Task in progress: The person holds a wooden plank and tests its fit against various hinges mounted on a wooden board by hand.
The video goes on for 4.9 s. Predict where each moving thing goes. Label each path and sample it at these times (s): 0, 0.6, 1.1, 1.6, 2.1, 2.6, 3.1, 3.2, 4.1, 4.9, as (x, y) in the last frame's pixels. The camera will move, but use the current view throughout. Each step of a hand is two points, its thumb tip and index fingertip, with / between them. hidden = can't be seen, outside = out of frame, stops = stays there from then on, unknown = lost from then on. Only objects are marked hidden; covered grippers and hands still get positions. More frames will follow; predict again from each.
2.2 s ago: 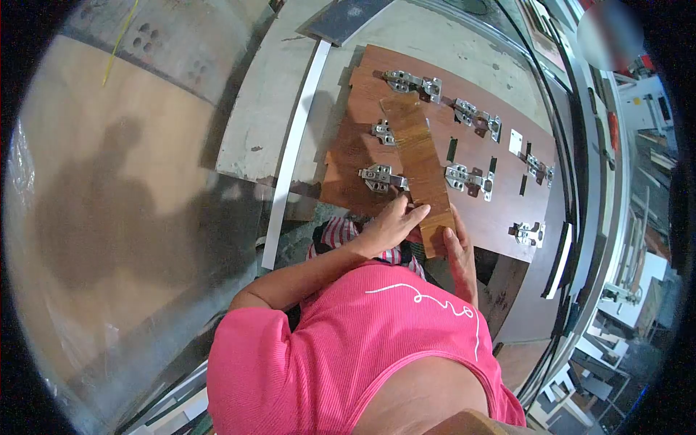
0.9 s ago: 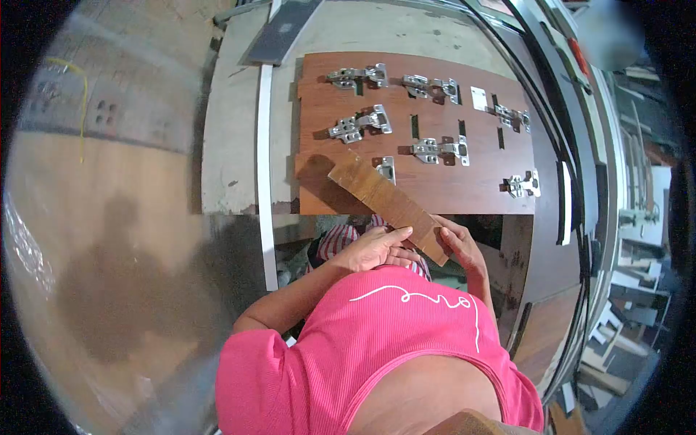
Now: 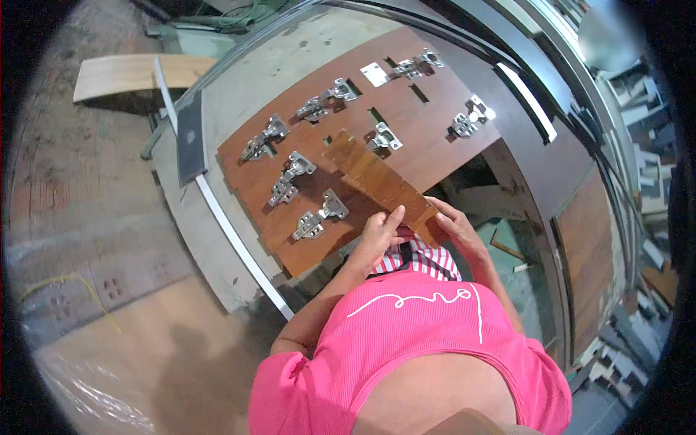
narrow brown wooden plank: (386, 187) (488, 154) (491, 148) (462, 98) (453, 105) (379, 123) (360, 129) (343, 126) (302, 144) (318, 187)
left hand: (401, 209)/(406, 216) (499, 172)/(496, 188) (504, 163)/(501, 177) (471, 111)/(470, 115) (459, 118)/(454, 127) (383, 130)/(351, 127) (365, 141)/(341, 140) (354, 143)/(328, 141) (278, 185)/(272, 177) (262, 197)/(253, 190)
right hand: (438, 215)/(425, 202) (525, 190)/(512, 178) (529, 174)/(514, 166) (498, 131)/(484, 122) (490, 132)/(475, 122) (423, 136)/(405, 128) (407, 145)/(394, 132) (397, 146)/(381, 132) (352, 148)/(336, 138) (366, 185)/(350, 173)

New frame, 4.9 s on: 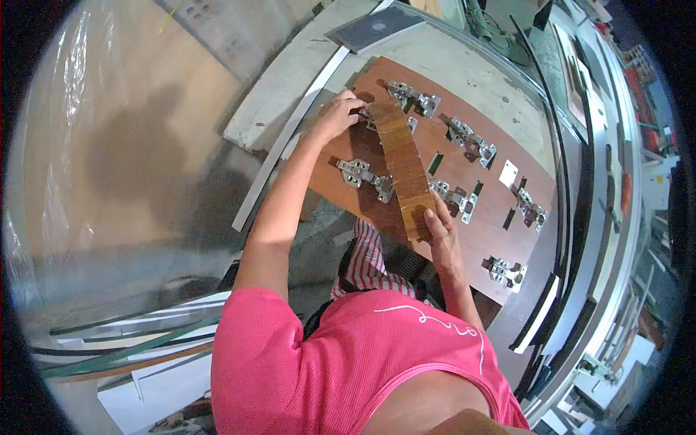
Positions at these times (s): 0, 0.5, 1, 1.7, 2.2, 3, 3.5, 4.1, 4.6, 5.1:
narrow brown wooden plank: (405, 167) (426, 171) (386, 210) (409, 237) (430, 254) (484, 201) (481, 173) (493, 308) (497, 326) (507, 316)
left hand: (362, 118)/(364, 107) (355, 118)/(356, 99) (338, 167)/(341, 155) (369, 164)/(376, 143) (430, 191)/(435, 181) (460, 130)/(461, 123) (461, 125)/(460, 121) (506, 246)/(514, 235) (502, 273)/(511, 267) (505, 269)/(517, 260)
right hand: (430, 211)/(428, 191) (439, 237)/(440, 210) (385, 248)/(396, 227) (398, 271)/(418, 255) (417, 280)/(434, 271) (478, 229)/(485, 219) (483, 195)/(487, 189) (481, 330)/(488, 319) (488, 347)/(493, 336) (502, 338)/(503, 325)

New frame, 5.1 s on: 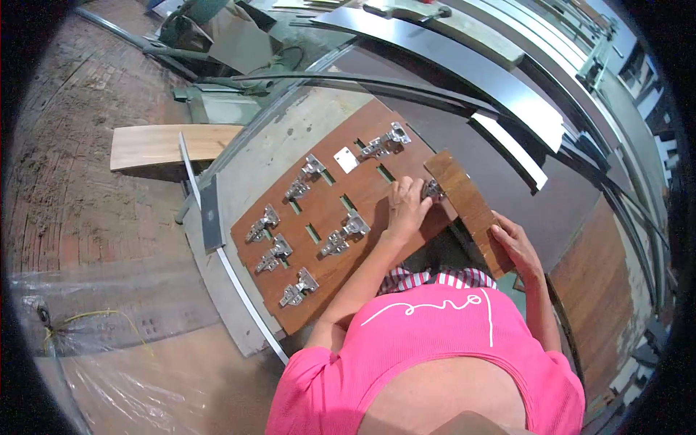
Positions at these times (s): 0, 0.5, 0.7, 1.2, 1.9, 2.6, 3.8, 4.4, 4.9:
narrow brown wooden plank: (473, 210) (420, 175) (415, 166) (419, 172) (489, 202) (463, 195) (327, 201) (288, 233) (278, 259)
left hand: (424, 198)/(419, 182) (373, 152)/(369, 147) (374, 152)/(370, 147) (374, 151)/(369, 147) (436, 201)/(422, 177) (406, 173)/(393, 157) (293, 195)/(288, 187) (239, 247)/(231, 239) (246, 250)/(240, 245)
right hand: (492, 226)/(485, 214) (440, 185)/(434, 174) (435, 177)/(429, 167) (437, 179)/(431, 170) (509, 225)/(505, 210) (481, 212)/(474, 200) (341, 205)/(343, 198) (302, 238)/(310, 226) (288, 265)/(295, 254)

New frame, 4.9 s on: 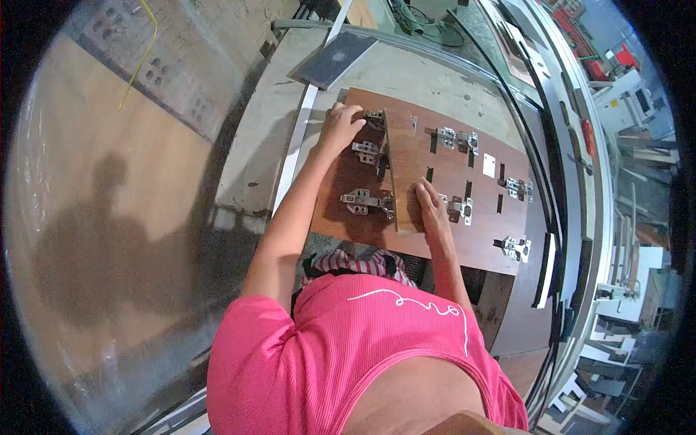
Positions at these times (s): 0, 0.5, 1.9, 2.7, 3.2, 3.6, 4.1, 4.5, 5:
narrow brown wooden plank: (405, 169) (398, 194) (455, 237) (501, 263) (510, 245) (519, 220) (478, 170) (468, 170) (423, 153)
left hand: (362, 122)/(359, 111) (351, 152)/(356, 142) (347, 206)/(350, 191) (357, 205)/(357, 184) (441, 214)/(449, 189) (436, 214)/(446, 191) (438, 211)/(449, 188) (438, 207)/(441, 187) (358, 157)/(357, 135)
right hand: (421, 186)/(417, 180) (416, 214)/(410, 202) (465, 261)/(461, 248) (500, 285)/(501, 277) (512, 268)/(510, 259) (523, 240)/(519, 230) (493, 188)/(487, 179) (481, 186)/(476, 180) (444, 166)/(436, 156)

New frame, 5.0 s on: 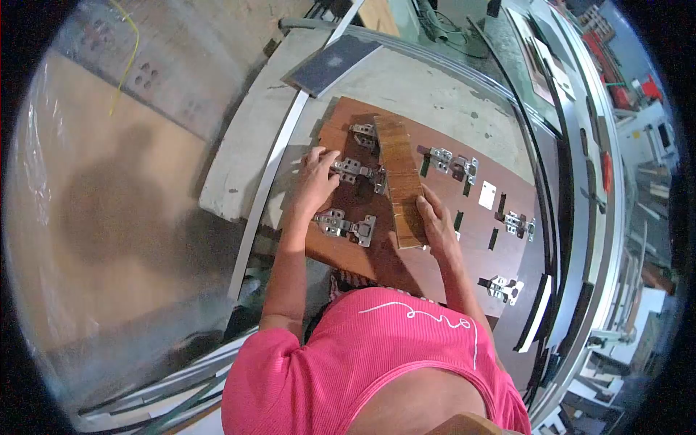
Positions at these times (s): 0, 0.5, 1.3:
narrow brown wooden plank: (403, 179) (389, 197) (391, 244)
left hand: (336, 175)/(336, 152) (333, 175)/(334, 155) (318, 228)/(317, 211)
right hand: (424, 198)/(420, 184) (415, 217)/(412, 202) (429, 248)/(420, 240)

